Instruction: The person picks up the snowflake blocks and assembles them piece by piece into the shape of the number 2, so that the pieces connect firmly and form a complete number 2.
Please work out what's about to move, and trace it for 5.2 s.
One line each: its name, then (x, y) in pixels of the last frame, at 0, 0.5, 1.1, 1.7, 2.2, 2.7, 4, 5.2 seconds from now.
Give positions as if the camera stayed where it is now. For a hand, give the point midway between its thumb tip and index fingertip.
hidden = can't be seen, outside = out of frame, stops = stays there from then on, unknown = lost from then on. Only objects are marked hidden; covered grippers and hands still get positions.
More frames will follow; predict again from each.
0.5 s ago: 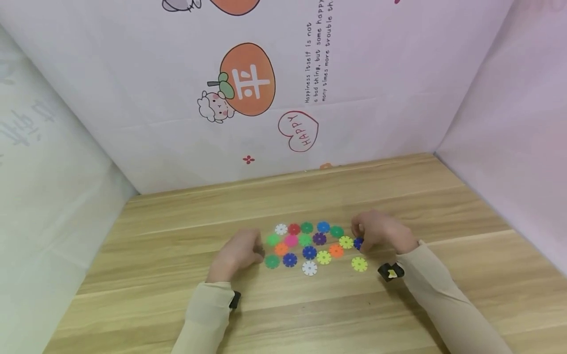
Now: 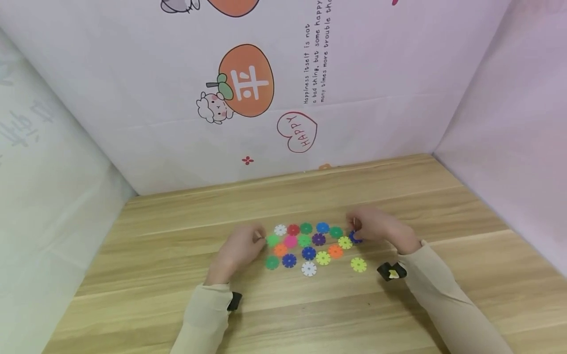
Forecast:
brown snowflake block: (261, 239) (283, 232) (285, 230) (286, 230) (289, 231) (281, 232) hidden hidden
dark blue snowflake block: (355, 237) (319, 219) (299, 228) (296, 226) (297, 227) (293, 230) (290, 229) (294, 233)
left hand: (273, 240) (289, 229) (293, 228) (290, 226) (293, 227) (302, 233) (296, 233) (300, 237)
right hand: (360, 234) (325, 221) (304, 232) (302, 228) (301, 228) (302, 228) (350, 249) (361, 262)

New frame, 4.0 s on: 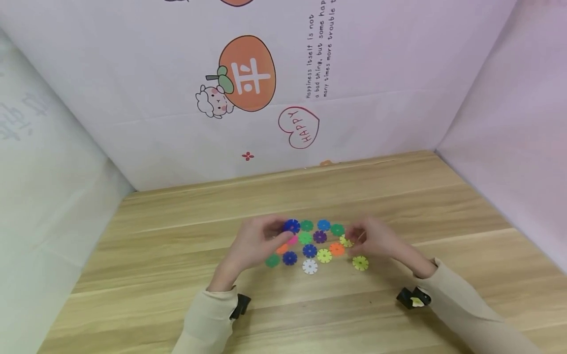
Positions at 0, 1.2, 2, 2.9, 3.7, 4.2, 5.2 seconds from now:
yellow snowflake block: (360, 263) (358, 260) (309, 227) (302, 225) (300, 221) (297, 219) (298, 225)
right hand: (353, 247) (364, 261) (316, 225) (307, 228) stops

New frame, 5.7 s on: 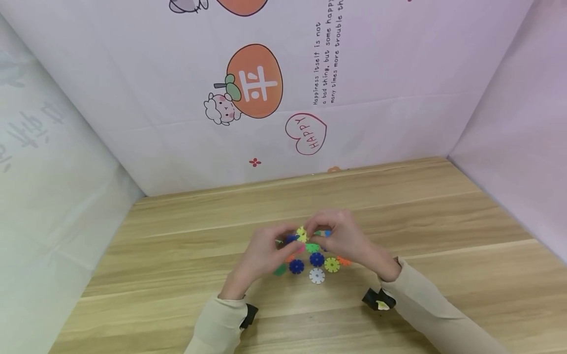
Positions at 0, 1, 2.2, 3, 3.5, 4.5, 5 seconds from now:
dark blue snowflake block: (292, 239) (284, 238) (281, 239) (282, 236) hidden hidden hidden
yellow snowflake block: (302, 234) (293, 232) (290, 231) (289, 229) (291, 229) (291, 227) (287, 233)
yellow snowflake block: hidden (351, 247) (333, 235) (304, 230) (303, 229) (301, 230) (299, 234)
left hand: (311, 239) (299, 235) (298, 233) (297, 231) (301, 229) (299, 226) (303, 231)
right hand: (313, 238) (352, 245) (339, 234) (311, 232) (309, 231) (307, 231) (305, 235)

